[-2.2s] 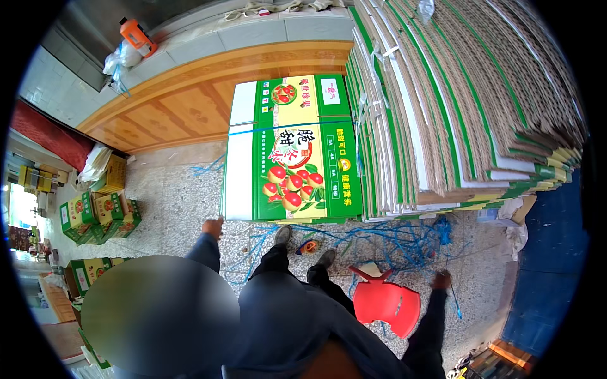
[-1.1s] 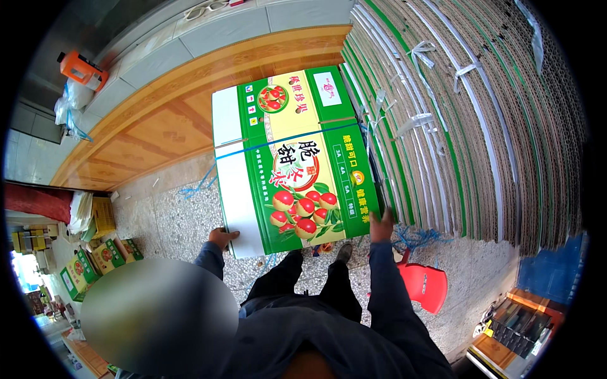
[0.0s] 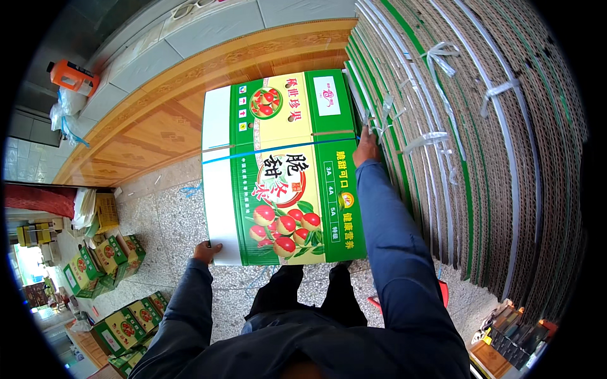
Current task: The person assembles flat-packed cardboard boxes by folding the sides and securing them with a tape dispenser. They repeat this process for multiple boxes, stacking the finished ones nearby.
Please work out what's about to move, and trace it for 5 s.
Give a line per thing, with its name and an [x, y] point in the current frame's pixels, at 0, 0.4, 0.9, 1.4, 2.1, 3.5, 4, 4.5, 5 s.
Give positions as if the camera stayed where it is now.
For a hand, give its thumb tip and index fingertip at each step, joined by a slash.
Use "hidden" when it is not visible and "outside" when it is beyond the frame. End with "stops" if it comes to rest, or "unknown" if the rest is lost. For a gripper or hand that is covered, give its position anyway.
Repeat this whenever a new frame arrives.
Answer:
green printed cardboard fruit box: [283, 169] [285, 170] [282, 165] [282, 165] [282, 165] [262, 192] [272, 194] [280, 215] [280, 215]
bundle of flattened green boxes: [283, 171] [285, 171] [282, 167] [282, 167] [282, 167] [266, 195] [278, 192] [286, 220] [286, 220]
blue plastic strap: [280, 148] [282, 150] [282, 151] [300, 157] [285, 176] [252, 263] stops
small red plastic chair: [442, 294] [442, 294] [442, 294] [442, 294] [442, 294] [442, 294] [442, 294] [442, 294] [416, 285]
left hand: [220, 246]/[218, 247] [222, 247]/[218, 246] [264, 180]/[258, 167] [330, 156]/[329, 150] [314, 171]/[313, 171] [181, 305]/[186, 304] [316, 356]/[322, 355] [330, 350]/[335, 348] [386, 301]/[382, 300]
right hand: [363, 146]/[365, 131] [364, 148]/[363, 151] [354, 169]/[353, 166] [370, 246]/[372, 239] [358, 332]/[352, 329] [342, 246]/[350, 243] [348, 222]/[356, 223] [379, 257]/[384, 255] [363, 276]/[362, 270]

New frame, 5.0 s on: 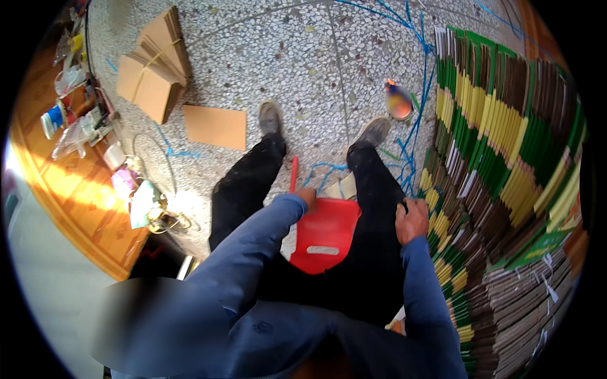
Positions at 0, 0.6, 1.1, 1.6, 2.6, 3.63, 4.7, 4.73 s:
green printed cardboard fruit box: [576, 196] [576, 196] [576, 196] [580, 196] [462, 238] [245, 153] [317, 93] [316, 92]
small red plastic chair: [324, 232] [322, 207] hidden hidden hidden hidden hidden hidden
left hand: [315, 209]/[312, 199] [322, 206]/[321, 201] [350, 123]/[346, 115] [298, 96]/[299, 96] [366, 27]/[405, 46] [271, 177]/[269, 155] [267, 56]/[267, 52] [261, 65]/[261, 59]
right hand: [402, 205]/[408, 199] [427, 168]/[432, 161] [481, 196]/[495, 208] [534, 200]/[550, 203] [408, 297]/[427, 296] [314, 94]/[318, 68] [356, 84]/[359, 73] [371, 79]/[375, 70]

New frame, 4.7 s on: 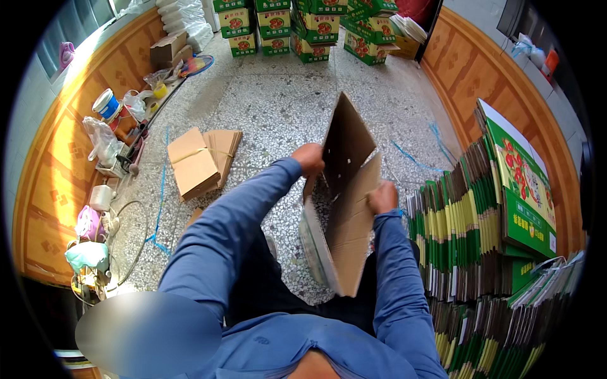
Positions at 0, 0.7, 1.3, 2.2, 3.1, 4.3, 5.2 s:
green printed cardboard fruit box: [341, 199] [337, 190] [327, 183] [326, 189] [334, 191] [332, 198] [331, 196]
orange and blue tape dispenser: [385, 254] [385, 254] [385, 254] [385, 254] [385, 254] [385, 254] [394, 225]
left hand: [320, 164]/[319, 164] [337, 247]/[332, 219] [330, 213]/[321, 213] [349, 175]/[346, 169] [337, 177]/[329, 160] [339, 147]/[330, 132] [340, 149]/[331, 133]
right hand: [378, 191]/[379, 189] [387, 156]/[389, 155] [384, 158]/[386, 157] [370, 148]/[373, 153] [341, 174]/[348, 162] [406, 221]/[408, 219] [394, 229]/[399, 228]

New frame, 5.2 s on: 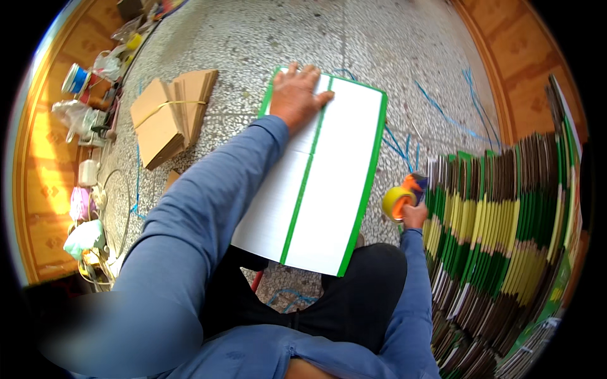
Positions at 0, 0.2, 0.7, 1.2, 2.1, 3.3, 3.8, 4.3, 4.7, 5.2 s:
green printed cardboard fruit box: [313, 171] [314, 171] [301, 173] [284, 178] [284, 178] [309, 169] [302, 160] [277, 170] [259, 176] [268, 163]
orange and blue tape dispenser: [405, 197] [406, 147] [316, 137] [306, 139] [277, 150] [422, 197] [415, 201] [364, 159] [339, 235] [365, 107]
left hand: [329, 94]/[315, 69] [335, 94]/[321, 69] [305, 83]/[313, 87] [284, 103]/[312, 116] [259, 143]/[260, 154] [338, 112]/[334, 79] [328, 98]/[315, 79] [269, 96]/[247, 95] [242, 102]/[222, 105] [223, 137]/[227, 147]
right hand: [403, 202]/[411, 201] [416, 154]/[426, 133] [348, 154]/[328, 111] [355, 152]/[328, 108] [306, 161]/[282, 127] [437, 207]/[421, 193] [408, 215]/[412, 196] [361, 179]/[372, 164] [347, 230]/[342, 216] [381, 121]/[383, 96]

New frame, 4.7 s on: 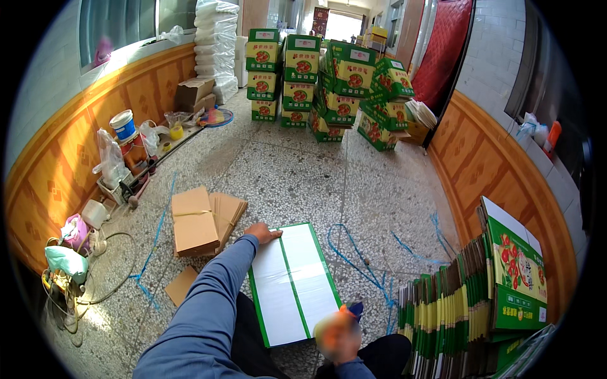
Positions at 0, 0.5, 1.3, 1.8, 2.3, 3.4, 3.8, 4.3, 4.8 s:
green printed cardboard fruit box: [292, 282] [304, 274] [292, 267] [292, 267] [307, 276] [313, 275] [312, 276] [314, 270] [303, 231]
orange and blue tape dispenser: [340, 325] [362, 248] [323, 260] [316, 262] [306, 264] [408, 294] [376, 294] [375, 288] [374, 282]
left hand: [281, 234]/[262, 231] [265, 254]/[260, 262] [302, 234]/[304, 253] [248, 226]/[247, 234] [262, 257]/[258, 267] [265, 237]/[255, 246] [264, 238]/[254, 244] [268, 226]/[274, 232] [231, 207]/[247, 211]
right hand: [346, 320]/[342, 314] [369, 257]/[371, 242] [334, 268]/[333, 245] [326, 269]/[319, 248] [316, 270]/[309, 251] [421, 296]/[411, 287] [380, 294]/[376, 292] [364, 282]/[366, 280] [379, 250]/[383, 249]

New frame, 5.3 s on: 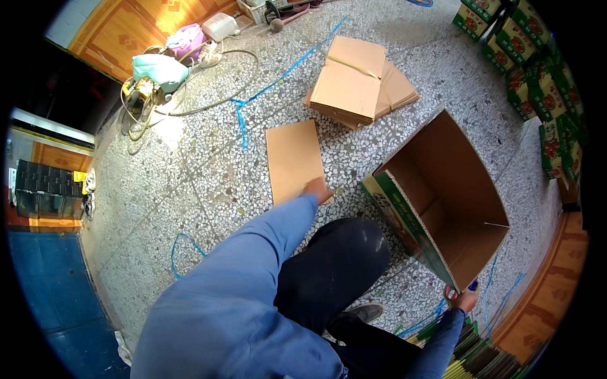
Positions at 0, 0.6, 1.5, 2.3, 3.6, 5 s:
orange and blue tape dispenser: [460, 292] [457, 314] [454, 314] [452, 312] [462, 294] [476, 309]
brown cardboard insert sheet: [295, 161] [282, 161] [288, 157] [291, 156] [272, 137] [451, 218]
left hand: [336, 192]/[327, 179] [285, 186]/[258, 177] [298, 194]/[286, 188] [313, 187]/[303, 185] [261, 160]/[259, 168] [413, 175]/[413, 166]
right hand: [465, 283]/[474, 280] [461, 312]/[471, 308] [460, 313]/[469, 308] [457, 310]/[471, 302] [463, 299]/[470, 295] [476, 319]/[486, 315]

